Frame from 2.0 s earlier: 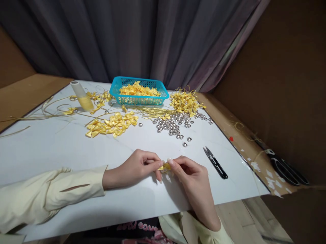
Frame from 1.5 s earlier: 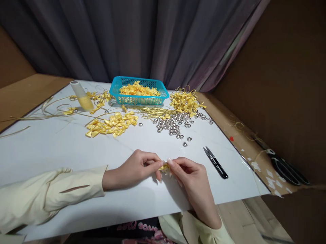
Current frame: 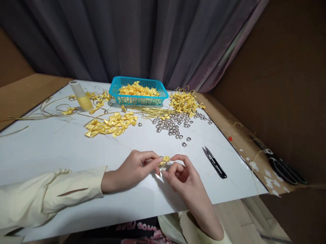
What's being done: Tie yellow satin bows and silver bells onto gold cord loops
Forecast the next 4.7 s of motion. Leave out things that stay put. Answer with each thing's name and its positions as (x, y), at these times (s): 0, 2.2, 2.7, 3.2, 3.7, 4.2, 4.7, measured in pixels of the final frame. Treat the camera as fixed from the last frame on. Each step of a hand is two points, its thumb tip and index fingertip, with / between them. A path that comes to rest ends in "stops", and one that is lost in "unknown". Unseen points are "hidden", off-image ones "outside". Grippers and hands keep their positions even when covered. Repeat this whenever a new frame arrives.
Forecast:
yellow satin bow with silver bell and gold cord: (164, 161) (160, 148) (161, 148) (160, 147) (160, 148) (156, 142) (157, 154)
left hand: (161, 160)/(161, 170) (156, 146)/(156, 157) (157, 147)/(156, 158) (156, 146)/(156, 155) (157, 146)/(157, 156) (148, 147)/(153, 138) (170, 161)/(173, 163)

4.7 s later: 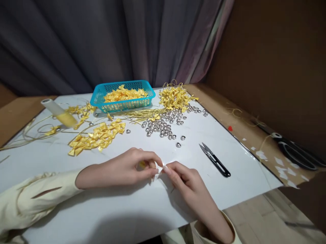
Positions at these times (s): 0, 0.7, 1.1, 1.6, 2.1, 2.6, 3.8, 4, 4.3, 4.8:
yellow satin bow with silver bell and gold cord: (144, 164) (151, 179) (145, 181) (143, 185) (140, 187) (148, 186) (148, 182) (149, 187) (148, 186) (146, 189)
left hand: (158, 170)/(164, 171) (152, 172)/(158, 179) (155, 175)/(156, 187) (156, 175)/(153, 190) (156, 175)/(153, 190) (155, 175)/(151, 188) (157, 173)/(156, 183) (156, 178)/(152, 192) (155, 177)/(150, 192) (153, 178)/(146, 194)
right hand: (165, 167)/(162, 179) (165, 168)/(165, 181) (162, 174)/(156, 179) (160, 178)/(157, 187) (159, 178)/(156, 187) (159, 182)/(152, 189) (169, 181)/(167, 190) (163, 184)/(159, 195) (161, 184)/(153, 191) (161, 186)/(151, 190)

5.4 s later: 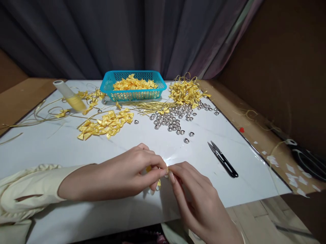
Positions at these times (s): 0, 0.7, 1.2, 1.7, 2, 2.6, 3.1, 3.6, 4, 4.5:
yellow satin bow with silver bell and gold cord: (158, 183) (157, 184) (157, 176) (152, 175) stops
left hand: (168, 171)/(165, 184) (165, 172)/(161, 187) (160, 168)/(161, 175) (154, 168)/(149, 176) (150, 168)/(144, 178) (149, 169)/(144, 175) (151, 171)/(143, 179) (152, 171)/(146, 180) (148, 170)/(146, 179) (150, 174)/(144, 181)
right hand: (173, 179)/(164, 181) (176, 184)/(161, 180) (174, 182)/(161, 180) (169, 176)/(158, 178) (169, 177)/(157, 179) (168, 179)/(156, 179) (167, 178)/(156, 180) (167, 177)/(156, 180) (169, 181)/(157, 180) (171, 187)/(159, 186)

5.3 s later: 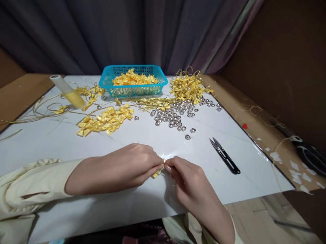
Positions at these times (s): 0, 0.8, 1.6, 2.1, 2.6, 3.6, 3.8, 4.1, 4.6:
yellow satin bow with silver bell and gold cord: (157, 174) (157, 171) (161, 170) (165, 169) (164, 176) (165, 172) (165, 173) stops
left hand: (163, 168)/(163, 173) (152, 165)/(156, 170) (163, 169)/(156, 175) (165, 170)/(160, 179) (164, 169)/(164, 177) (163, 169)/(166, 177) stops
right hand: (173, 169)/(164, 175) (170, 166)/(163, 174) (169, 169)/(163, 177) (172, 170)/(166, 178) (179, 168)/(171, 172) (183, 180)/(166, 178) stops

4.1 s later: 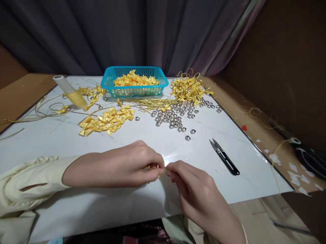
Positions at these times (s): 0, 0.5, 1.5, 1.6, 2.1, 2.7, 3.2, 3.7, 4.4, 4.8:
yellow satin bow with silver bell and gold cord: (161, 174) (162, 174) (163, 175) (162, 175) (163, 175) (167, 173) (169, 170) (168, 167) (166, 165) (167, 168)
left hand: (162, 168)/(162, 176) (161, 169)/(163, 177) (162, 168)/(162, 176) (163, 166)/(165, 172) (155, 173)/(157, 178) (165, 172)/(159, 180) (166, 165)/(164, 174) (154, 168)/(158, 180) (146, 171)/(160, 178) (161, 172)/(157, 180)
right hand: (178, 179)/(164, 176) (180, 179)/(163, 174) (176, 176)/(167, 182) (176, 176)/(167, 180) (176, 175)/(165, 180) (176, 174)/(168, 182) (179, 171)/(169, 173) (178, 173)/(166, 173) (180, 175)/(165, 175) (177, 173)/(165, 178)

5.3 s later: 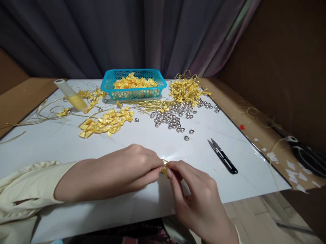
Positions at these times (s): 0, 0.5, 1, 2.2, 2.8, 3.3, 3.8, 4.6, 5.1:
yellow satin bow with silver bell and gold cord: (165, 169) (175, 175) (179, 168) (176, 164) (171, 157) (169, 155) (173, 154) (177, 166) (174, 164)
left hand: (162, 170)/(162, 179) (168, 176)/(168, 177) (172, 185)/(165, 171) (181, 170)/(177, 184) (164, 157)/(149, 162) (171, 165)/(164, 178) (174, 179)/(182, 178) (175, 166)/(165, 175) (175, 166)/(165, 177)
right hand: (171, 172)/(162, 175) (179, 160)/(176, 167) (176, 170)/(179, 167) (229, 140)/(217, 127) (299, 149)/(282, 141) (178, 159)/(176, 159) (176, 158)/(173, 158) (180, 167)/(178, 172) (179, 165)/(176, 169)

